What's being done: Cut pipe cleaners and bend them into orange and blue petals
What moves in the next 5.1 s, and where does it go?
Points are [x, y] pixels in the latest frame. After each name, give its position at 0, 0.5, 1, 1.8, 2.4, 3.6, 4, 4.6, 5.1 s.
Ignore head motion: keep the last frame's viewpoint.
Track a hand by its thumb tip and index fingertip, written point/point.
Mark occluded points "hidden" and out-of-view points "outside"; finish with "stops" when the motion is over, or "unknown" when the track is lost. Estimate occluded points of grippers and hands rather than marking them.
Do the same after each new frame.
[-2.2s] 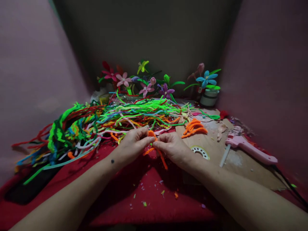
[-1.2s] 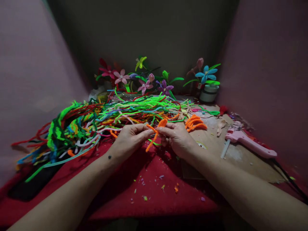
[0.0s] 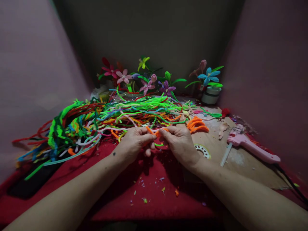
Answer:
orange pipe cleaner petal: [157, 133] [159, 131] [163, 129] [163, 130] [161, 132] [162, 132] [162, 132] [163, 130] [165, 128]
left hand: [158, 136]/[155, 141] [157, 138]/[157, 140] [157, 139]/[159, 139] [154, 140]/[149, 146] [157, 140]/[150, 149] [155, 146]/[149, 147] [155, 145]/[150, 146] [155, 144]/[149, 147] [152, 143]/[144, 147]
right hand: [160, 129]/[158, 139] [158, 130]/[159, 136] [159, 129]/[161, 136] [160, 131]/[163, 137] [158, 135]/[162, 141] [157, 135]/[161, 142] [157, 134]/[162, 142] [159, 132]/[162, 138] [161, 130]/[166, 134]

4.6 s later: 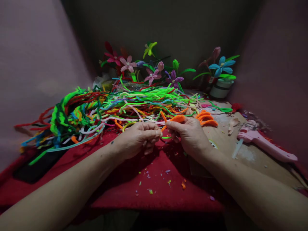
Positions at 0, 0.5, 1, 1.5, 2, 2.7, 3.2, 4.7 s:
orange pipe cleaner petal: [171, 121] [175, 119] [168, 123] [165, 122] [163, 131] [165, 126] [166, 128] [163, 135]
left hand: [163, 135]/[156, 138] [158, 133]/[151, 138] [166, 131]/[165, 130] [165, 129]/[162, 135] [166, 133]/[160, 140] [164, 129]/[163, 128] [162, 127]/[163, 130] [159, 135]/[156, 143]
right hand: [167, 123]/[170, 130] [169, 121]/[174, 125] [167, 118]/[166, 128] [164, 124]/[163, 125] [164, 122]/[163, 131] [163, 132]/[164, 136] [164, 131]/[165, 136] [162, 139]/[162, 139]

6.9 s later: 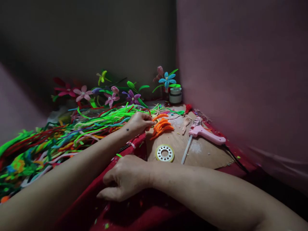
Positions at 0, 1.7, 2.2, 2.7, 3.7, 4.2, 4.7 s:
orange pipe cleaner petal: [160, 116] [156, 128] stops
right hand: [98, 197]/[112, 194] [96, 181]/[115, 182] [148, 91]/[144, 103] [92, 131]/[96, 143] [106, 142]/[115, 150] [103, 147]/[112, 155] [103, 151]/[111, 156]

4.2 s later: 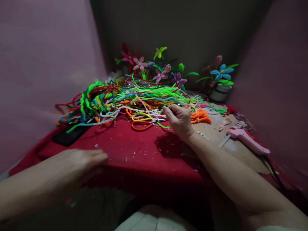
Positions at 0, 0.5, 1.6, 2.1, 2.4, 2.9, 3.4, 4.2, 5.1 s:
bunch of green and red pipe cleaners: [92, 98] [92, 98] [92, 98] [97, 94] [96, 95] [95, 88] [105, 93] [104, 98] [121, 92]
right hand: [165, 109]/[167, 118] [163, 112]/[165, 119] [160, 115]/[159, 120] [156, 118]/[161, 127] [156, 119]/[159, 128] [156, 120]/[159, 128] [157, 120]/[159, 128] [156, 121]/[158, 129] [145, 108]/[141, 108]

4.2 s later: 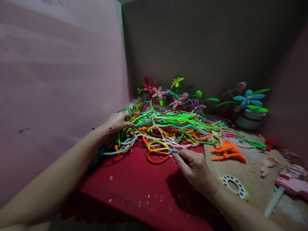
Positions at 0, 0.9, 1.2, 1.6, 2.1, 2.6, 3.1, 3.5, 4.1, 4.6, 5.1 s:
bunch of green and red pipe cleaners: [125, 126] [138, 124] [138, 125] [135, 123] [134, 125] [136, 126] [137, 127] [139, 128] [114, 116] [116, 113] [116, 113]
bunch of blue pipe cleaners: [103, 132] [103, 132] [103, 132] [103, 132] [103, 132] [103, 132] [103, 132] [103, 132] [103, 132] [110, 121] [112, 119]
bunch of yellow-orange pipe cleaners: hidden [92, 140] [92, 140] [92, 140] [92, 140] [92, 140] [92, 140] [92, 140] [92, 140] [104, 128] [115, 117]
left hand: [133, 124]/[132, 122] [148, 126]/[147, 128] [150, 130]/[150, 133] [146, 126]/[147, 129] [142, 123]/[141, 124] [148, 129]/[147, 128] [150, 132]/[150, 129] [151, 135]/[152, 132] [130, 118]/[128, 111] [114, 124]/[111, 125] [113, 120]/[113, 119]
right hand: [175, 156]/[178, 166] [164, 142]/[160, 140] [151, 125]/[153, 129] [146, 126]/[150, 126] [147, 127]/[150, 128] [150, 130]/[153, 128] [152, 135]/[155, 129] [154, 135]/[156, 128] [135, 134]/[138, 126] [129, 139]/[126, 138] [114, 119]/[116, 119]

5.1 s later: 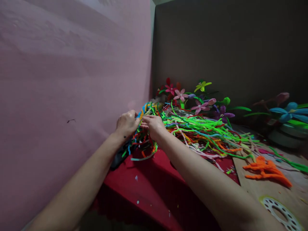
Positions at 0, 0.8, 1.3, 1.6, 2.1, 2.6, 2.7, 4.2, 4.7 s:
bunch of blue pipe cleaners: [140, 117] [142, 120] [145, 120] [144, 120] [140, 116] [124, 91] [116, 72] [200, 141] [206, 144]
bunch of yellow-orange pipe cleaners: [142, 116] [150, 113] [153, 112] [151, 115] [148, 121] [155, 124] [155, 126] stops
left hand: [139, 118]/[138, 116] [144, 118]/[142, 121] [147, 120]/[147, 121] [150, 122]/[149, 122] [141, 118]/[140, 119] [123, 93]/[126, 94] [116, 80]/[119, 80] [183, 150]/[184, 153] [184, 144]/[180, 147]
right hand: [141, 117]/[143, 117] [147, 118]/[148, 118] [148, 118]/[148, 114] [147, 120]/[148, 115] [145, 120]/[147, 122] [156, 116]/[154, 114] [156, 116]/[154, 115] [221, 136]/[224, 137] [244, 128]/[246, 131]

